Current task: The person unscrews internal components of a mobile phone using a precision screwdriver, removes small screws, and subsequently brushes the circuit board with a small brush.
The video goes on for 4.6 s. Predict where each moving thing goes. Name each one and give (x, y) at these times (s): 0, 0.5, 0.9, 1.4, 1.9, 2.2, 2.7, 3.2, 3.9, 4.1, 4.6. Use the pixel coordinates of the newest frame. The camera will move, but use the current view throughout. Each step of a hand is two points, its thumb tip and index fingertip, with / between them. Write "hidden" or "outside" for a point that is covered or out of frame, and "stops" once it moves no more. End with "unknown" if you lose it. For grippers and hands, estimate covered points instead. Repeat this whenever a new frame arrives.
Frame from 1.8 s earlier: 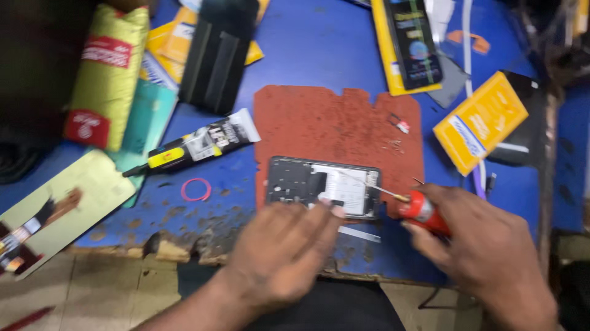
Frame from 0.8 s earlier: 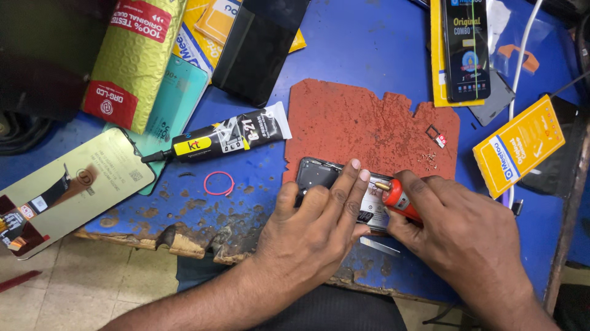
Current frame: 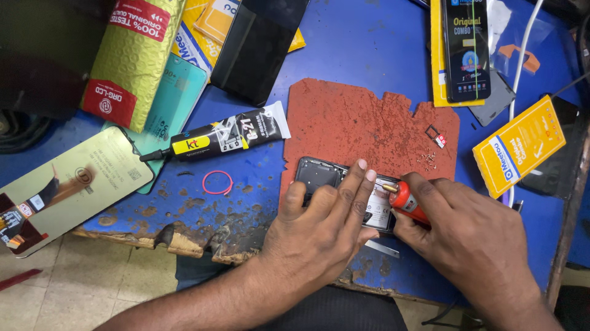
red electric rotary screwdriver tool: (410, 201) (414, 204) (418, 206) (427, 207) (437, 211) (444, 213) (455, 218) (462, 222) (484, 230) (475, 226) (458, 218)
left hand: (370, 229)/(365, 174) (374, 230)/(368, 176) (377, 232)/(373, 177) (376, 242)/(373, 195) (362, 242)/(365, 214) stops
right hand: (399, 219)/(411, 180) (404, 222)/(416, 182) (407, 222)/(420, 186) (413, 228)/(427, 187) (416, 231)/(440, 192) (421, 232)/(444, 195) (437, 242)/(454, 196) (445, 245)/(465, 201) (465, 250)/(483, 207) (456, 247)/(474, 202) (442, 242)/(459, 197)

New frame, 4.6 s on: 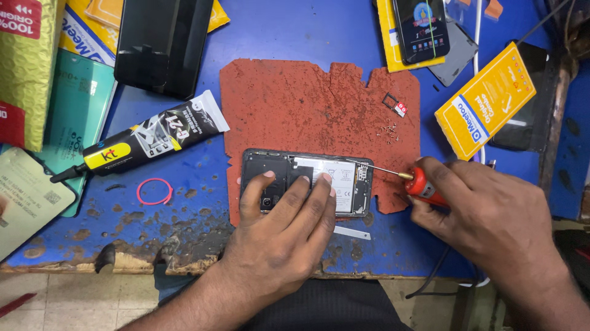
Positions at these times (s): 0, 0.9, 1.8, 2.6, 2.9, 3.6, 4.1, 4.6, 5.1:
red electric rotary screwdriver tool: (427, 188) (406, 184) (432, 189) (376, 179) (362, 177) (374, 197) (350, 326) (436, 232) (428, 212)
left hand: (321, 225)/(325, 198) (321, 228)/(325, 200) (320, 228)/(324, 201) (318, 233)/(319, 196) (315, 227)/(317, 192) (289, 250)/(298, 223) (229, 295)/(224, 298) (133, 210)/(115, 183) (287, 237)/(289, 205)
right hand: (413, 214)/(425, 165) (389, 204)/(405, 162) (417, 215)/(430, 166) (366, 204)/(374, 156) (351, 200)/(359, 153) (363, 217)/(357, 161) (352, 328)/(336, 291) (415, 239)/(437, 204) (413, 224)/(424, 184)

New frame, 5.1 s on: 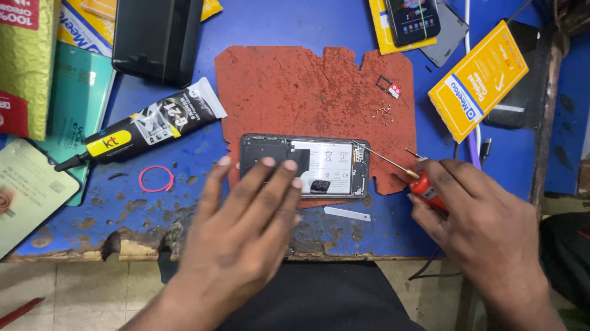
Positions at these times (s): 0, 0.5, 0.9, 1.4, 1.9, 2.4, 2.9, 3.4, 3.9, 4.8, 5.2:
red electric rotary screwdriver tool: (430, 191) (391, 177) (378, 170) (417, 173) (362, 163) (336, 118) (269, 33) (257, 34) (340, 202) (399, 208) (406, 208)
left hand: (293, 217)/(294, 184) (300, 220)/(303, 183) (299, 219)/(301, 185) (300, 217)/(302, 185) (298, 218)/(301, 185) (292, 224)/(294, 181) (288, 224)/(288, 180) (283, 228)/(284, 183) (202, 207)/(190, 147) (252, 199)/(235, 130) (253, 200)/(239, 133)
right hand: (415, 204)/(425, 164) (384, 191)/(383, 150) (368, 187)/(368, 142) (406, 189)/(405, 147) (355, 181)/(352, 136) (332, 131)/(321, 92) (276, 52)/(249, 36) (268, 107)/(226, 96) (343, 222)/(328, 169) (403, 231)/(390, 181) (408, 229)/(396, 181)

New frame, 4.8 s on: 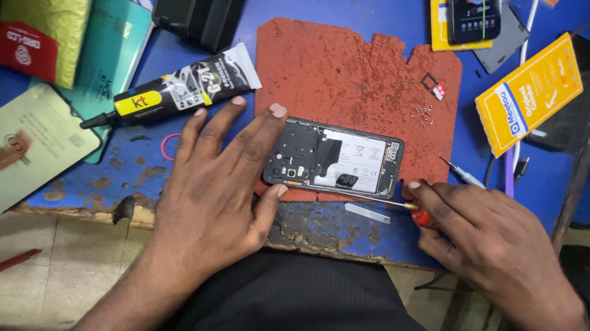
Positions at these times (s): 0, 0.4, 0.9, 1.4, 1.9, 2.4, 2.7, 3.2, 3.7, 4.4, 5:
red electric rotary screwdriver tool: (426, 218) (433, 219) (423, 216) (417, 216) (407, 219) (397, 220) (391, 219) (382, 218) (398, 215) (483, 196) (475, 227)
left hand: (279, 187)/(276, 111) (279, 188)/(280, 116) (279, 191)/(278, 115) (278, 188)/(278, 114) (279, 189)/(279, 113) (279, 188)/(279, 115) (278, 189)/(278, 116) (277, 189)/(277, 115) (291, 200)/(289, 132) (172, 129)/(141, 141) (431, 230)/(436, 205)
right hand: (425, 241)/(420, 189) (431, 240)/(427, 189) (423, 239)/(416, 185) (414, 237)/(411, 188) (403, 237)/(400, 186) (391, 237)/(392, 186) (385, 236)/(385, 184) (377, 236)/(375, 183) (389, 230)/(388, 176) (460, 202)/(485, 155) (471, 243)/(471, 186)

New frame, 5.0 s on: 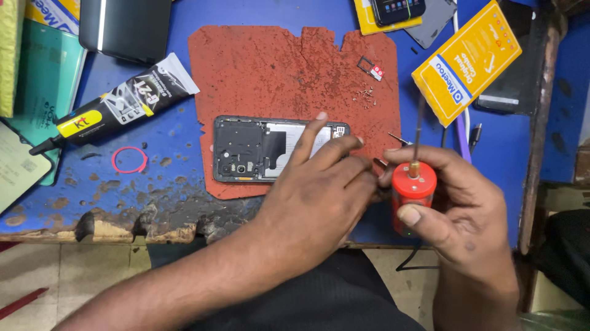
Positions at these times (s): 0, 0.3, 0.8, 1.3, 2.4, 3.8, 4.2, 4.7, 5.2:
red electric rotary screwdriver tool: (412, 193) (439, 187) (442, 179) (402, 141) (425, 45) (424, 168) (385, 170) (515, 138) (498, 142)
purple toothbrush: (463, 140) (463, 140) (463, 140) (463, 140) (463, 140) (463, 140) (463, 140) (463, 140) (457, 128)
left hand: (369, 202)/(370, 178) (357, 187)/(369, 159) (276, 177)/(282, 155) (273, 182)/(271, 143) (273, 180)/(268, 143) (263, 183)/(273, 146) (253, 192)/(269, 144) (258, 182)/(268, 146) (217, 189)/(239, 172)
right hand: (408, 208)/(405, 156) (443, 189)/(436, 146) (422, 196)/(428, 148) (445, 153)/(411, 123) (414, 121)/(380, 102) (386, 202)/(374, 162) (356, 197)/(339, 160) (488, 135)/(522, 113) (444, 125)/(463, 107)

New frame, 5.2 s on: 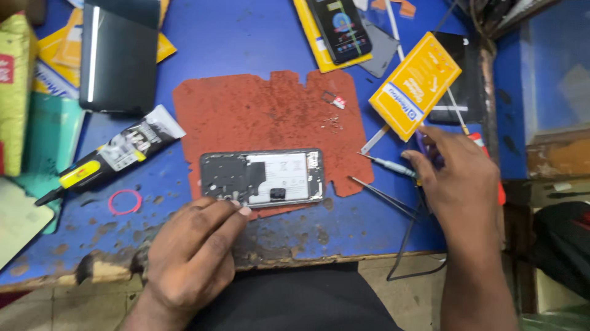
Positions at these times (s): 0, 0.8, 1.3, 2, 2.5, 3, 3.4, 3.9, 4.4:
purple toothbrush: (424, 147) (467, 164) (230, 173) (328, 156) (326, 159) (360, 158) (368, 220) (376, 206) (352, 204)
left hand: (221, 222)/(240, 205) (269, 244)/(279, 201) (278, 241)/(285, 195) (281, 243)/(287, 198) (282, 241)/(289, 197) (279, 237)/(289, 195) (279, 232)/(291, 192) (275, 214)/(285, 194) (267, 200)/(280, 190)
right hand: (415, 145)/(427, 129) (493, 168)/(479, 153) (264, 177)/(263, 165) (350, 169)/(368, 167) (343, 172)/(365, 175) (375, 169)/(395, 173) (381, 222)/(399, 219) (391, 219)/(409, 212) (369, 216)/(394, 212)

